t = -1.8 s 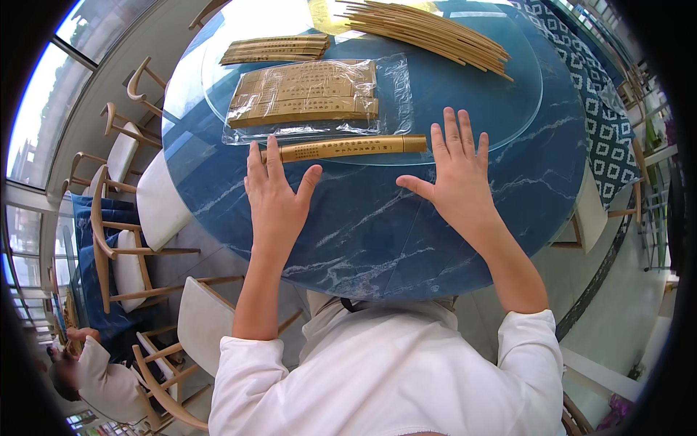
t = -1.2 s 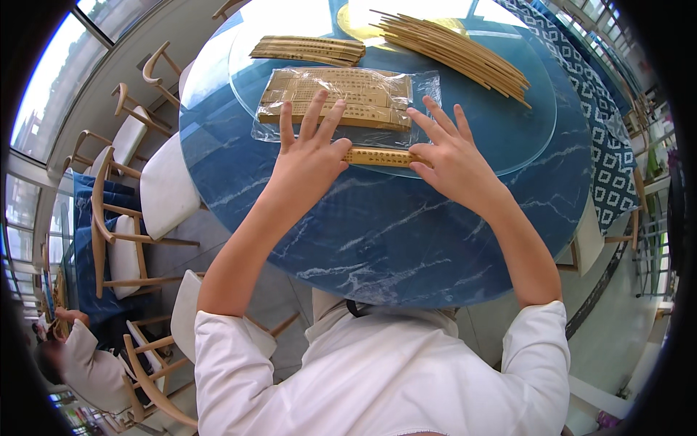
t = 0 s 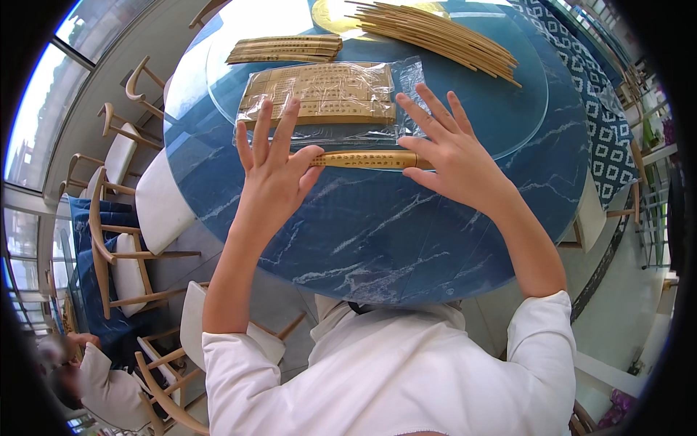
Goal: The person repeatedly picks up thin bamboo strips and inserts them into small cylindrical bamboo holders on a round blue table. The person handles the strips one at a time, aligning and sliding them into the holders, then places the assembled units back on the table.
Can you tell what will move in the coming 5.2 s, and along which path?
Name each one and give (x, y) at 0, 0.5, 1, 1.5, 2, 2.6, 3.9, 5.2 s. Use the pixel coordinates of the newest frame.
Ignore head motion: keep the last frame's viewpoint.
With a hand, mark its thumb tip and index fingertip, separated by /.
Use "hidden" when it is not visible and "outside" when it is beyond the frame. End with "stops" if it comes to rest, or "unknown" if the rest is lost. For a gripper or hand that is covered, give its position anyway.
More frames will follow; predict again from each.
printed kraft paper chopstick sleeve: (357, 159) (323, 107) (289, 46) stops
left hand: (316, 167)/(317, 159) (281, 118)/(281, 104) (260, 56)/(263, 48) (268, 62)/(268, 53) (265, 61)/(268, 50) (286, 76)/(275, 45) unknown
right hand: (407, 170)/(410, 152) (364, 111)/(370, 104) (318, 53)/(326, 49) (317, 55)/(323, 51) (315, 59)/(321, 54) (309, 80)/(315, 18) (395, 121)/(393, 106) (394, 107)/(396, 108)

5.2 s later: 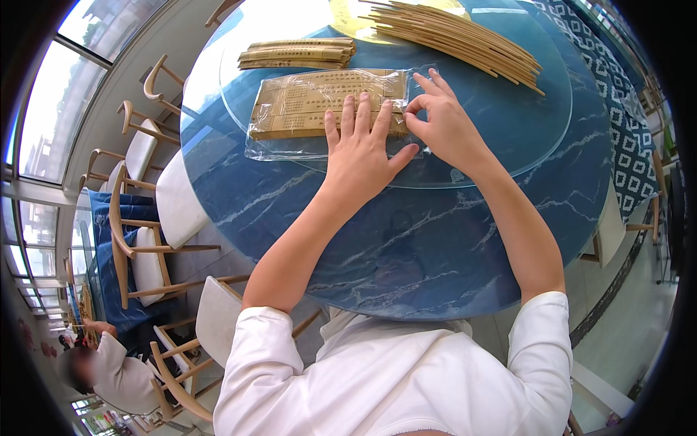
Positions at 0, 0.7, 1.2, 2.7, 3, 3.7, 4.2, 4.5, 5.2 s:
printed kraft paper chopstick sleeve: (325, 123) (392, 123) (455, 126) (427, 122) (380, 124) (374, 136) (371, 139) (371, 125) (344, 135)
thin bamboo chopstick: hidden hidden hidden hidden hidden hidden hidden (459, 45) (482, 113)
left hand: (414, 149)/(385, 101) (441, 140)/(434, 115) (456, 136)/(451, 117) (416, 109)/(392, 115) (357, 114)/(338, 121) (422, 139)/(413, 120) (418, 142)/(410, 121) (419, 138)/(420, 115) (385, 137)/(387, 118)
right hand: (409, 116)/(412, 116) (478, 128)/(479, 128) (529, 139)/(531, 142) (495, 134)/(487, 112) (460, 131)/(453, 111) (476, 79)/(476, 74) (510, 70)/(510, 72) (511, 70)/(508, 68) (540, 120)/(538, 114)

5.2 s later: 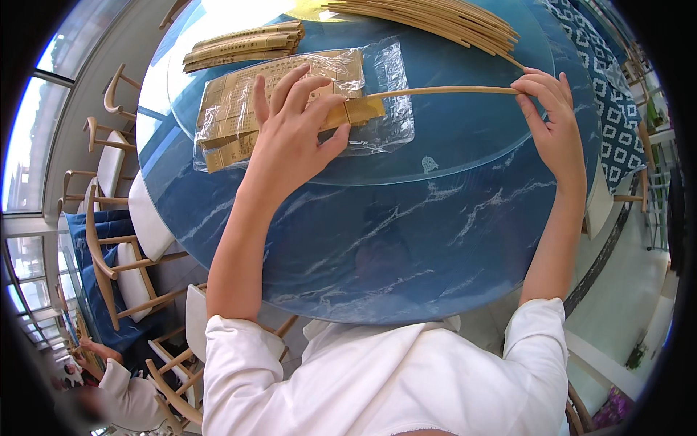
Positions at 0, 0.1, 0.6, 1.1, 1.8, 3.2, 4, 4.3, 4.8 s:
printed kraft paper chopstick sleeve: (294, 131) (296, 133) (295, 131) (293, 132) (292, 135) (289, 134) (286, 135) (283, 135) (280, 131)
thin bamboo chopstick: (452, 89) (455, 97) (452, 98) (448, 99) (449, 105) (446, 108) (443, 110) (441, 110) (437, 115)
left hand: (340, 127)/(341, 105) (340, 127)/(340, 105) (339, 128)/(341, 104) (365, 128)/(361, 100) (361, 129)/(358, 105) (363, 131)/(368, 112) (360, 133)/(368, 111) (361, 130)/(364, 106) (359, 125)/(356, 116)
right hand: (520, 95)/(517, 88) (523, 99)/(520, 93) (522, 101)/(517, 94) (519, 103)/(515, 96) (522, 109)/(517, 104) (517, 112)/(510, 105) (515, 112)/(509, 105) (515, 113)/(509, 106) (507, 114)/(501, 106)

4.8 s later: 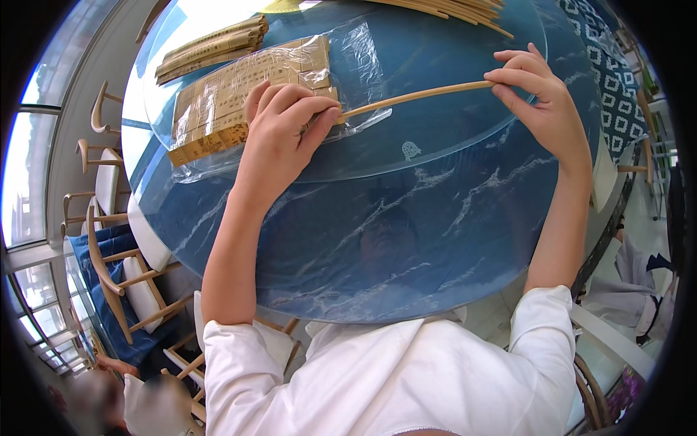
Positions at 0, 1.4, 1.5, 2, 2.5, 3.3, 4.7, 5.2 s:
printed kraft paper chopstick sleeve: (251, 133) (245, 123) (247, 121) (243, 129) (240, 147) (247, 141) (282, 184) (288, 206)
thin bamboo chopstick: (419, 95) (416, 90) (418, 91) (410, 104) (408, 102) (408, 108) (415, 120) (424, 127)
left hand: (333, 115)/(330, 106) (320, 104)/(314, 103) (322, 105)/(316, 100) (311, 105)/(306, 107) (313, 119)/(313, 111) (311, 121)/(315, 116) (326, 157)/(331, 148) (348, 164)/(341, 157)
right hand: (498, 87)/(490, 78) (500, 88)/(492, 79) (500, 89)/(493, 80) (496, 96)/(487, 89) (490, 95)/(482, 87) (494, 104)/(488, 98) (493, 104)/(488, 103) (496, 107)/(490, 105)

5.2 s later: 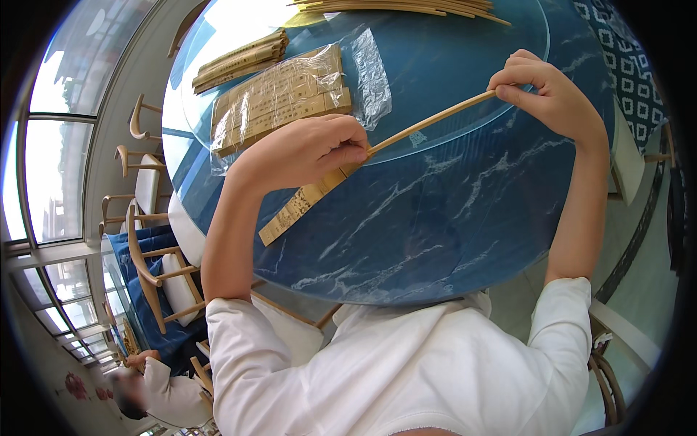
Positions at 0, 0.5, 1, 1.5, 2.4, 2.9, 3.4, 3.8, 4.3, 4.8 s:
printed kraft paper chopstick sleeve: (310, 194) (318, 190) (302, 144) (304, 140) (318, 107) (316, 103) (319, 103) (320, 105) (322, 109) (318, 110)
thin bamboo chopstick: (431, 119) (426, 117) (402, 104) (380, 102) (357, 91) (363, 91) (370, 87) (354, 94) (333, 104) (325, 107)
left hand: (361, 156)/(356, 150) (368, 150)/(361, 144) (375, 127)/(366, 99) (347, 129)/(335, 114) (383, 97)/(376, 78) (386, 99)/(380, 78) (379, 99)/(371, 79) (378, 102)/(372, 81) stops
right hand: (495, 93)/(491, 92) (488, 87)/(481, 84) (479, 83)/(475, 78) (465, 83)/(461, 78) (450, 80)/(445, 74) (438, 102)/(406, 42) (427, 125)/(456, 46) unknown

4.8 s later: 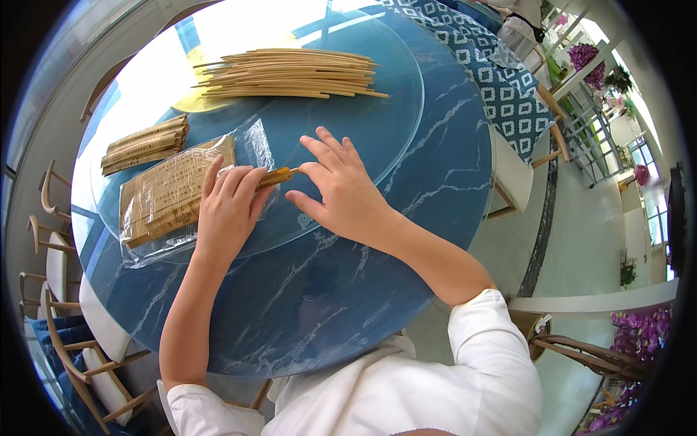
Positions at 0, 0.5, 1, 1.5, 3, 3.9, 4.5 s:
printed kraft paper chopstick sleeve: (218, 198) (216, 204) (214, 200) (207, 209) (200, 210) (208, 207) (208, 209)
right hand: (293, 198)/(307, 171) (289, 207)/(299, 172) (283, 208)/(292, 174) (280, 209)/(287, 185) (278, 216)/(278, 187) (288, 206)/(284, 187) (286, 193)/(286, 182)

